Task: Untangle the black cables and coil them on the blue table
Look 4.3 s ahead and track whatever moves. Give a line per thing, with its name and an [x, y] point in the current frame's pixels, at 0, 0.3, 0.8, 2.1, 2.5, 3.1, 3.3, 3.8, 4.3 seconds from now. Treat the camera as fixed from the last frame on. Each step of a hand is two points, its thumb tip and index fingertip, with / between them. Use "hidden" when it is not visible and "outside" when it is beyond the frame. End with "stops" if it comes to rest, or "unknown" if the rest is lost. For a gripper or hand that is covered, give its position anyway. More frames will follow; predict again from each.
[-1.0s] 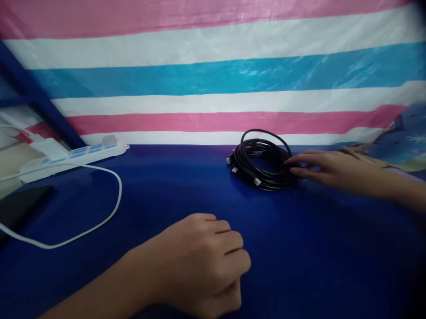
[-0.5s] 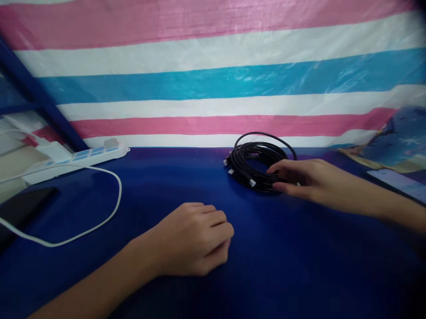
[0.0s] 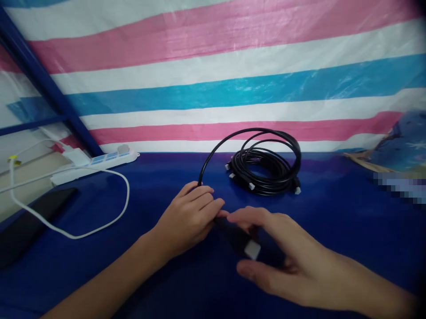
black HDMI cable: [250, 168] [252, 166] [250, 177] [242, 184] [240, 191] [244, 189] [237, 188] [233, 185] [203, 192]
left hand: [219, 209]/[225, 205] [206, 182]/[222, 213] [215, 156]/[231, 189] [221, 198]/[225, 201] [219, 199]/[236, 196] [223, 196]/[227, 186] [228, 204]/[225, 175] [238, 202]/[236, 222] [246, 205]/[229, 250]
right hand: [237, 261]/[226, 224] [237, 251]/[220, 217] [229, 212]/[225, 233] [219, 228]/[215, 219] [221, 243]/[224, 247] [241, 193]/[228, 223] [250, 185]/[256, 225] [233, 194]/[240, 221] [221, 229]/[225, 257]

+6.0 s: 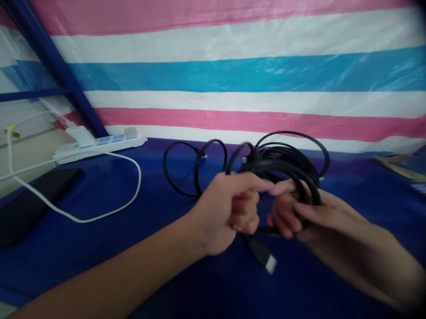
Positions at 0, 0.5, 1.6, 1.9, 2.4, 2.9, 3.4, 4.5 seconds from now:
black HDMI cable: [256, 182] [285, 174] [267, 202] [260, 176] [264, 210] [301, 236] [299, 228] [296, 212]
left hand: [270, 182]/[230, 195] [273, 166]/[256, 216] [301, 216]/[248, 216] [250, 159]/[208, 188] [313, 209]/[256, 229] outside/[298, 294] [345, 254]/[321, 236] [290, 185]/[284, 189]
right hand: [294, 202]/[275, 201] [293, 241]/[271, 224] [282, 214]/[277, 211] [314, 196]/[278, 189] [271, 224]/[278, 237] [297, 250]/[287, 258] [311, 207]/[297, 173] [301, 204]/[293, 178]

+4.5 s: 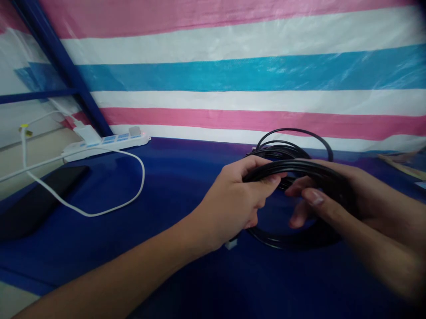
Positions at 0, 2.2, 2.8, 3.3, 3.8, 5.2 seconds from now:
black HDMI cable: [296, 202] [273, 191] [288, 224] [311, 186] [312, 171] [285, 180]
left hand: [291, 175]/[285, 179] [241, 167]/[232, 167] [279, 213]/[277, 209] [247, 148]/[246, 154] [290, 173]/[307, 181] [273, 179]/[260, 174]
right hand: [301, 194]/[293, 171] [241, 216]/[241, 210] [286, 216]/[327, 255] [343, 165]/[350, 206] unknown

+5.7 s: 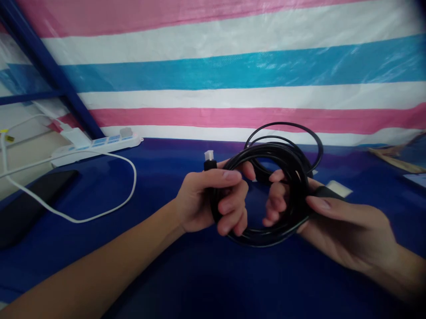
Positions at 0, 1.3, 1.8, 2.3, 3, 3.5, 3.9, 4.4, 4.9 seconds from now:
black HDMI cable: [261, 193] [266, 207] [282, 213] [297, 189] [275, 224] [264, 200] [254, 164] [263, 179] [260, 219]
left hand: [241, 172]/[256, 176] [262, 174]/[260, 192] [275, 187]/[272, 186] [300, 208]/[291, 177] [274, 185]/[246, 206] [248, 170]/[222, 191] [220, 142]/[213, 174] [240, 154]/[226, 182] [261, 189]/[243, 176]
right hand: [305, 193]/[277, 177] [293, 166]/[274, 174] [298, 161]/[292, 179] [325, 141]/[330, 168] [287, 170]/[274, 199] [292, 161]/[278, 196] [263, 199]/[252, 187] [274, 192]/[279, 213] [271, 178]/[259, 176]

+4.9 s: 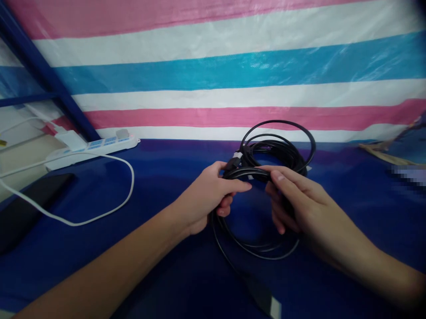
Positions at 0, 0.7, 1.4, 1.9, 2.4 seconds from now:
black HDMI cable: [256, 214] [259, 220] [291, 179] [214, 188] [176, 152]
left hand: [256, 185]/[239, 173] [263, 189]/[248, 189] [259, 167]/[262, 174] [225, 167]/[211, 169] [182, 146]/[183, 138]
right hand: [266, 174]/[254, 173] [257, 180]/[247, 181] [311, 145]/[323, 159] [257, 184]/[246, 174] [266, 181]/[258, 177]

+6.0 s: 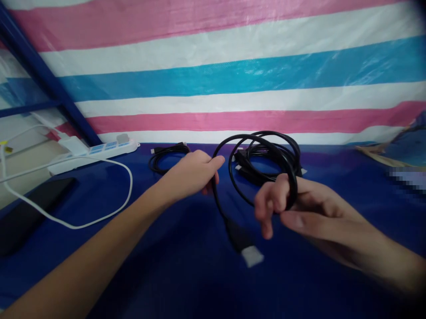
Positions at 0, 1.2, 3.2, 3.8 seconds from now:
black HDMI cable: [260, 173] [254, 173] [257, 183] [257, 180]
left hand: [227, 159]/[217, 187] [230, 246]/[224, 237] [249, 274]/[237, 258] [241, 241]/[236, 244]
right hand: [277, 214]/[278, 214] [255, 192]/[255, 214] [256, 267]/[271, 263] [247, 258]/[271, 250]

